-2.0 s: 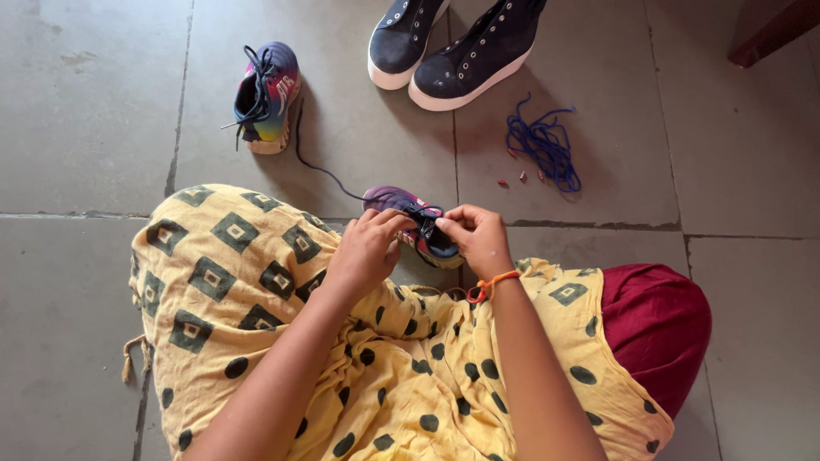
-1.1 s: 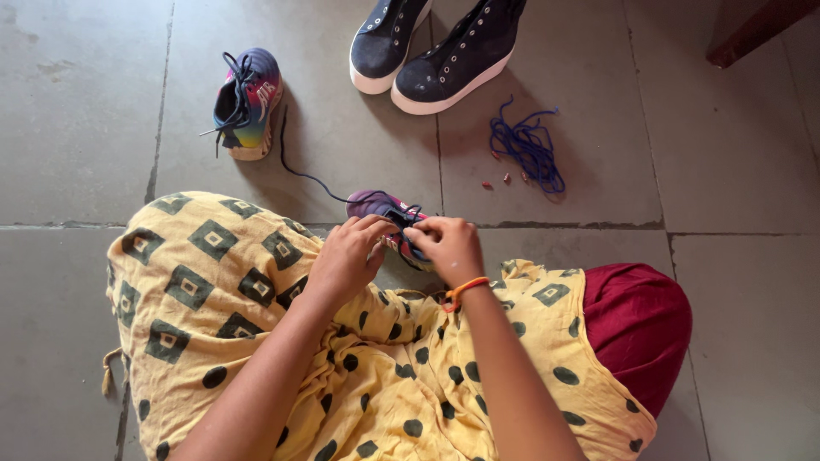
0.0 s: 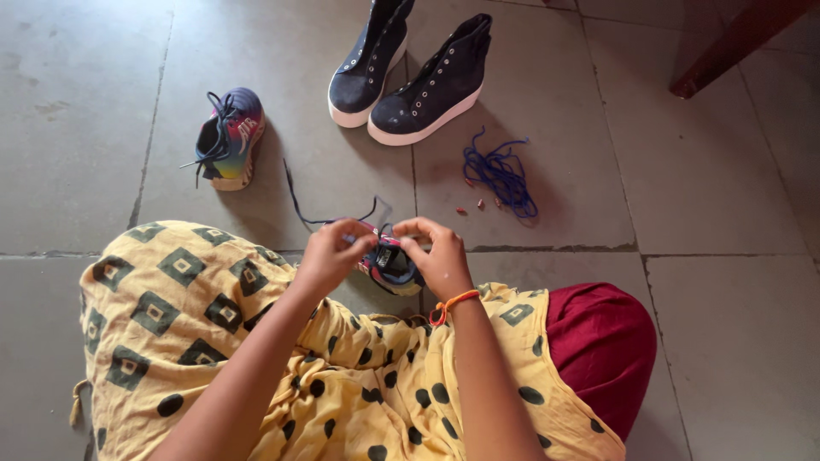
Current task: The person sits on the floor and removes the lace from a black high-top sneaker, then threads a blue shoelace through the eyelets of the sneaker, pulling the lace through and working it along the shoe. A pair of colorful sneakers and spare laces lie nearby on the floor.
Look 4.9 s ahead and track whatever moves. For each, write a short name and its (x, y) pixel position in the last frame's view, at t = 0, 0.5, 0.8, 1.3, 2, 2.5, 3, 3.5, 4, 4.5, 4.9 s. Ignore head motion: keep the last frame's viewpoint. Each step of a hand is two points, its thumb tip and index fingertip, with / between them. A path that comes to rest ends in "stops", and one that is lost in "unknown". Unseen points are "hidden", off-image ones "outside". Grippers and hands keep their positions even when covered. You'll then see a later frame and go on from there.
colorful sneaker with pink-purple toe: (384, 260) (383, 261) (384, 259) (388, 250) (367, 245) (387, 255) stops
dark navy shoelace: (352, 222) (402, 237) (426, 238) (436, 237) (441, 242) (433, 198) (450, 213) (546, 230) (640, 241) (702, 235) (759, 232)
left hand: (374, 236)/(371, 236) (412, 256)/(407, 257) (417, 233)/(414, 236) (427, 237)/(421, 237) (429, 196)/(431, 199) (408, 160)/(416, 158) (378, 190)/(382, 182) (469, 259)/(487, 224) (542, 259)/(554, 243) (610, 276)/(611, 256) (638, 287)/(642, 263)
right hand: (404, 241)/(397, 235) (418, 291)/(419, 273) (426, 290)/(421, 276) (437, 280)/(427, 274) (407, 284)/(409, 280) (436, 271)/(440, 256) (470, 243)/(467, 239) (559, 215)/(560, 207) (660, 224)/(651, 211) (707, 218)/(696, 210) (764, 211)/(755, 205)

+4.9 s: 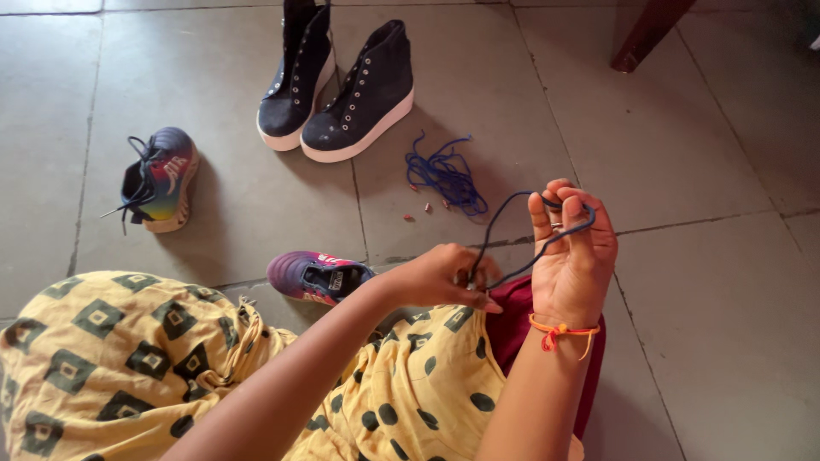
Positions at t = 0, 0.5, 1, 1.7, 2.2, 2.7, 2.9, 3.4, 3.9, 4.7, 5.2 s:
colorful sneaker with pink-purple toe: (320, 279) (320, 279) (350, 270) (248, 187) (222, 174) (208, 190) stops
dark navy shoelace: (532, 237) (389, 210) (381, 272) (243, 180) (215, 164) (196, 191) stops
black high-top sneaker with white sole: (297, 77) (297, 77) (297, 77) (297, 77) (297, 77) (297, 77) (297, 77) (335, 79) (318, 103) (296, 215) (304, 217)
black high-top sneaker with white sole: (361, 99) (361, 99) (361, 99) (361, 99) (361, 99) (361, 99) (361, 99) (361, 99) (361, 99) (361, 99) (401, 112)
left hand: (487, 304)/(495, 273) (322, 208)/(337, 218) (376, 325)/(384, 247) (269, 231)/(281, 208) (232, 193)/(239, 168) (252, 193)/(239, 147) (260, 194)/(256, 159) (258, 176)/(258, 157) (249, 165)/(242, 136) (262, 188)/(264, 209) (265, 184)/(270, 204)
right hand: (576, 203)/(570, 196) (468, 229)/(465, 226) (391, 287)/(395, 283) (402, 263)/(404, 255) (403, 270)/(407, 264) (383, 258)/(383, 247) (357, 198)/(357, 179) (298, 136)/(346, 92) (307, 177)/(331, 113) (284, 155)/(247, 156) (363, 155)/(426, 122)

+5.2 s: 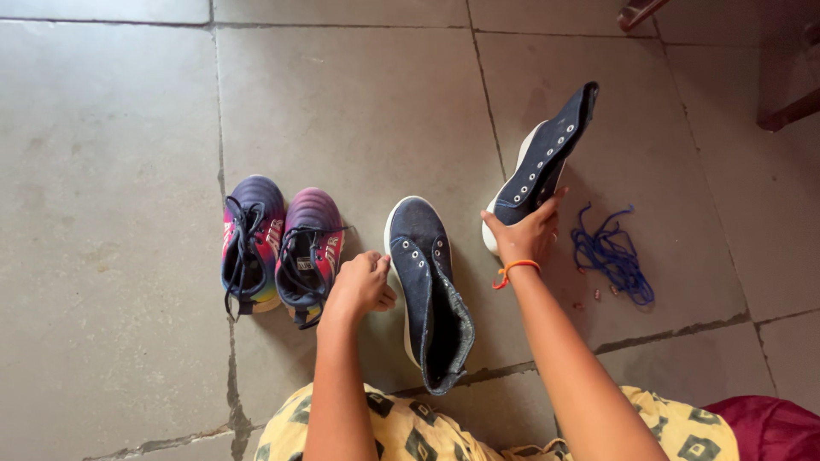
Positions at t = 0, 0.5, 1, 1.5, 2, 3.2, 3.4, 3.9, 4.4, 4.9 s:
black high-top sneaker with white sole: (428, 292) (418, 280) (452, 281) (549, 315) (549, 315) (542, 305) (540, 310) (502, 296) (513, 299) (525, 296)
black high-top sneaker with white sole: (538, 170) (506, 289) (661, 308) (488, 262) (448, 314) (479, 297) (483, 300) (490, 244) (545, 208) (540, 153)
left hand: (386, 255)/(388, 276) (380, 264)/(379, 263) (443, 269)/(420, 238) (333, 299)/(343, 274) (404, 320)/(396, 306) (542, 371)/(447, 361) (541, 375)/(454, 359) (446, 310)/(440, 233) (501, 315)/(453, 292) (538, 372)/(475, 326)
right hand: (483, 213)/(568, 186) (504, 360)/(559, 291) (626, 382)/(651, 330) (616, 305)/(582, 207) (479, 244)/(429, 240) (547, 261)/(551, 230) (492, 239)/(482, 206) (531, 238)/(542, 212) (557, 306)/(575, 283) (496, 204)/(531, 154)

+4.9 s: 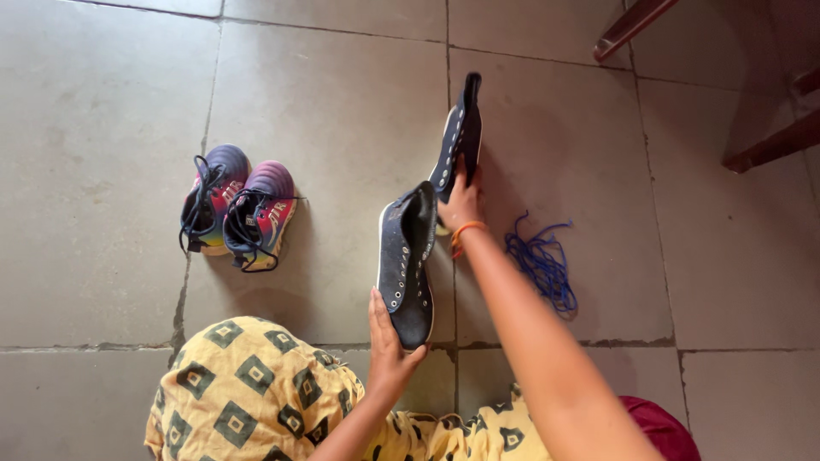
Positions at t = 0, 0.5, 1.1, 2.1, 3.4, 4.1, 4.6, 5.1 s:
black high-top sneaker with white sole: (459, 147) (458, 165) stops
blue shoelace: (542, 262) (542, 262) (543, 270) (644, 457) (432, 355) (396, 329) (421, 386) (424, 445)
left hand: (426, 343)/(373, 290) (419, 328)/(375, 282) (352, 343)/(357, 317) (430, 375)/(442, 335) (121, 215)/(131, 246) (17, 261)/(33, 251) (182, 313)/(208, 310) (359, 365)/(342, 384)
right hand: (429, 192)/(465, 151) (409, 327)/(432, 289) (543, 312)/(543, 290) (637, 400)/(608, 375) (707, 423)/(701, 405) (722, 372)/(712, 348) (688, 377)/(662, 346) (487, 405)/(475, 396)

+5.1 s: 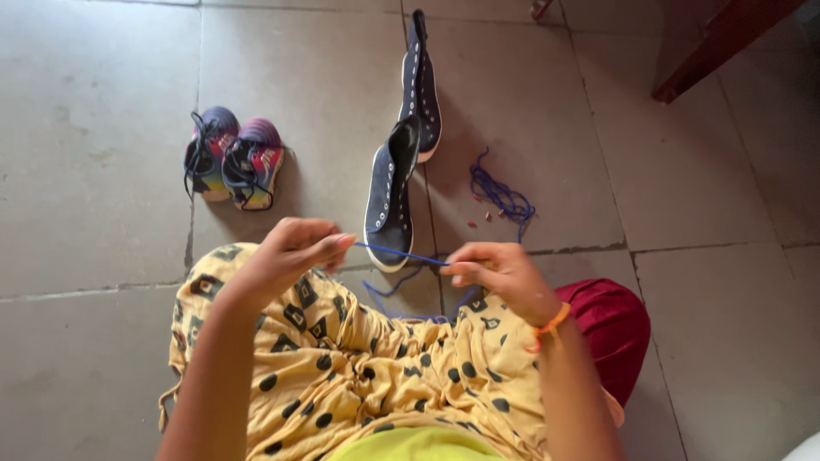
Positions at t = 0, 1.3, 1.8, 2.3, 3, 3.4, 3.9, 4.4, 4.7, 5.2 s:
blue shoelace: (402, 255) (397, 290) (384, 290) (396, 285) (402, 273) (419, 239) stops
left hand: (350, 239)/(338, 264) (385, 276)/(378, 272) (382, 264)/(373, 257) (391, 252)/(391, 247) (394, 238)/(394, 231) (405, 238)/(405, 231) (409, 243)/(410, 232) (410, 244)/(410, 232) (409, 241)/(411, 231) (403, 236)/(403, 214)
right hand: (457, 266)/(448, 268) (411, 292)/(408, 277) (387, 288)/(379, 291) (408, 274)/(403, 275) (410, 234)/(420, 230) (430, 242)/(429, 241) (431, 243)/(430, 242) stops

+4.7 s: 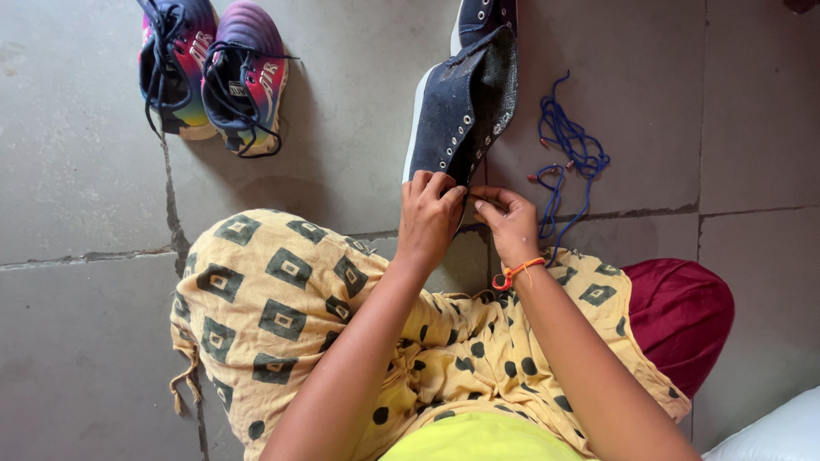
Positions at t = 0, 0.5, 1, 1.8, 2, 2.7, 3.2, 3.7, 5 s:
black high-top sneaker with white sole: (459, 128) (459, 129) (460, 127) (458, 127) (458, 127) (472, 145) (514, 201) stops
blue shoelace: (468, 193) (466, 193) (468, 191) (465, 191) (466, 189) (518, 210) (564, 243) (671, 257) (493, 240)
left hand: (460, 201)/(464, 188) (451, 194)/(456, 167) (453, 191)/(459, 173) (452, 190)/(457, 174) (451, 190)/(458, 176) (486, 234)/(489, 201) (468, 222)/(463, 210) (613, 240)/(623, 225) (496, 268)/(481, 229)
right hand: (479, 202)/(474, 191) (478, 204)/(473, 191) (478, 194)/(474, 191) (472, 194)/(473, 192) (474, 193)/(472, 193) (547, 208)/(531, 206) (698, 263)/(677, 256) (640, 245)/(641, 221) (543, 249)/(495, 226)

